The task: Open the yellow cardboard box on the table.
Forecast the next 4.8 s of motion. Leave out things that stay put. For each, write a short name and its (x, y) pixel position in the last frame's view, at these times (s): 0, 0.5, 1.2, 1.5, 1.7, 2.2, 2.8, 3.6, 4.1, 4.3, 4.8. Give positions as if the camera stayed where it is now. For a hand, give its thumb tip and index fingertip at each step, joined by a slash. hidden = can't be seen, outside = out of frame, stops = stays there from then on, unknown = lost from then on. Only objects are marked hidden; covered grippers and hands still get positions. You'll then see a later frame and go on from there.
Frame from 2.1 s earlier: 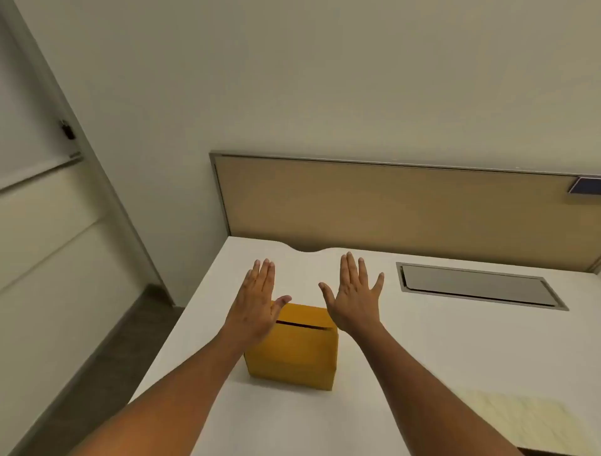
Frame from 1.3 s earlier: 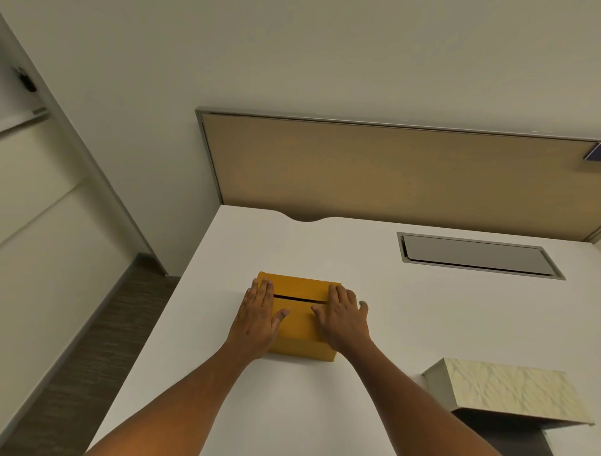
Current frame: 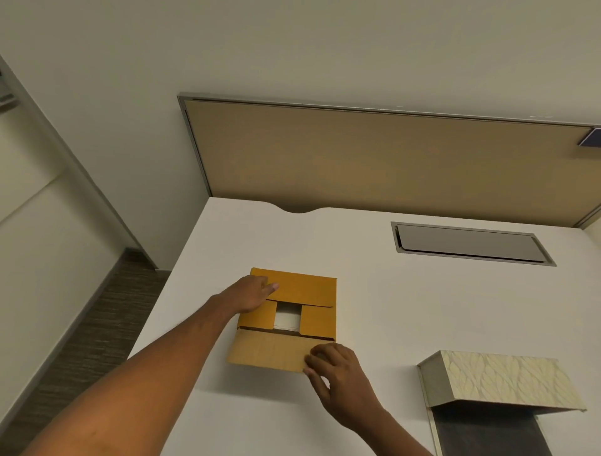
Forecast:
left hand: (275, 285)/(266, 287) (281, 303)/(266, 274) (280, 254)/(276, 254) (270, 252)/(266, 237) (268, 256)/(271, 253) (292, 279)/(274, 259) (287, 285)/(273, 256) (275, 279)/(267, 252) (235, 285)/(221, 263) (236, 290)/(225, 274) (239, 292)/(233, 276)
right hand: (307, 369)/(304, 365) (296, 324)/(317, 311) (292, 323)/(324, 304) (294, 321)/(321, 305) (294, 321)/(318, 307) (296, 318)/(319, 301) (360, 314)/(356, 323) (338, 319)/(344, 316) (335, 320)/(343, 317) stops

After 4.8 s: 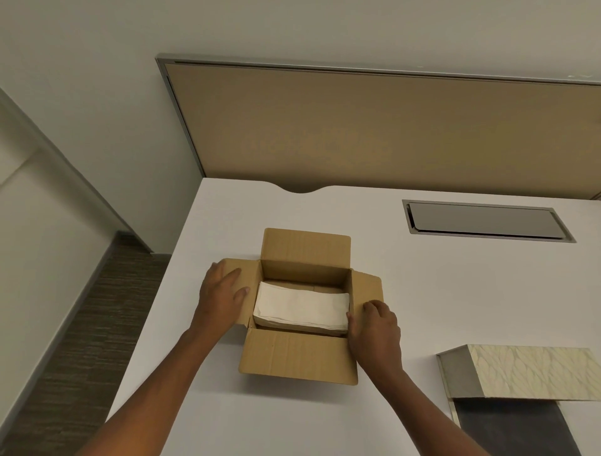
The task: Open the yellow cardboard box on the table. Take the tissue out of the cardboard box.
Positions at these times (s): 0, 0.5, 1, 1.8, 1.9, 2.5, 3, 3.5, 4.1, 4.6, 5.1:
stack of white tissues: (301, 307) (301, 307) (300, 309) (301, 312) (300, 313) (299, 315) (300, 314) (306, 305) (329, 294) (365, 310) (491, 392)
left hand: (246, 289)/(237, 271) (286, 313)/(292, 277) (279, 318)/(287, 289) (279, 322)/(283, 291) (279, 322)/(282, 292) (278, 323)/(285, 291) (278, 324)/(284, 297) (287, 318)/(295, 294) (303, 296)/(297, 277) (334, 293)/(318, 279) (433, 363)/(420, 352)
right hand: (351, 313)/(364, 309) (317, 314)/(320, 285) (316, 319)/(321, 300) (315, 327)/(317, 301) (314, 327)/(318, 303) (308, 323)/(310, 305) (309, 312)/(308, 304) (316, 295)/(320, 292) (351, 277)/(351, 270) (395, 275)/(403, 287) (526, 343)/(518, 350)

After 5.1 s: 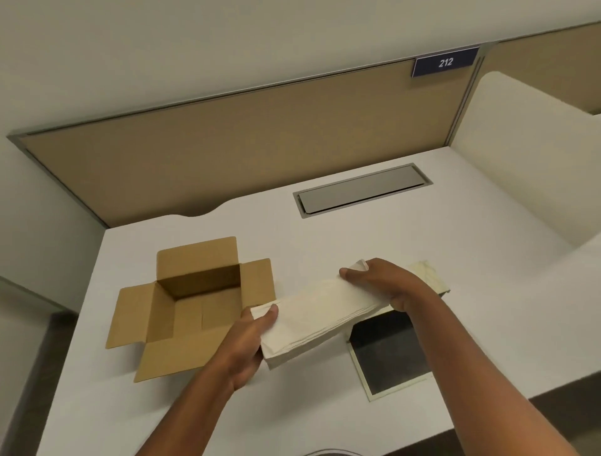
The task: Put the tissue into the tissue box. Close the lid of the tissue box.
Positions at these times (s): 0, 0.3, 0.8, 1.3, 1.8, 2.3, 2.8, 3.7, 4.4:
stack of white tissues: (319, 314) (384, 342) (412, 349) (406, 343) (402, 346) (400, 346) (400, 346) (406, 347) (406, 347)
cream patterned tissue box: (393, 322) (393, 322) (393, 322) (393, 322) (393, 322) (393, 322) (393, 322) (393, 322) (385, 304)
left hand: (276, 309)/(275, 306) (342, 337)/(335, 334) (388, 369)/(365, 348) (387, 358)/(361, 347) (381, 353)/(366, 362) (380, 353)/(364, 358) (379, 354)/(363, 355) (357, 328)/(340, 335) (349, 310)/(337, 292)
right hand: (339, 268)/(355, 278) (402, 301)/(410, 309) (429, 316)/(437, 321) (421, 312)/(432, 312) (423, 316)/(435, 316) (422, 316)/(436, 317) (421, 315)/(435, 319) (449, 273)/(450, 268) (426, 277)/(421, 259)

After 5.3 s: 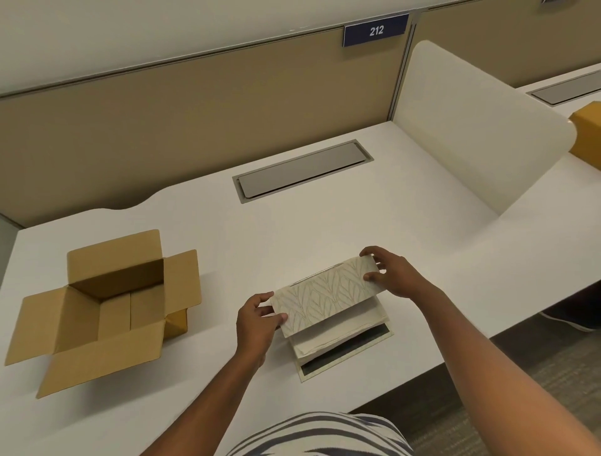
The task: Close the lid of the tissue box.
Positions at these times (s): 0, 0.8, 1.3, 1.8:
cream patterned tissue box: (327, 302) (334, 314) (340, 325) (341, 324)
left hand: (285, 318)/(272, 297) (303, 358)/(292, 342) (309, 378)/(305, 363) (311, 392)/(300, 374)
right hand: (365, 277)/(362, 259) (384, 315)/(379, 296) (388, 335)/(387, 323) (397, 337)/(383, 322)

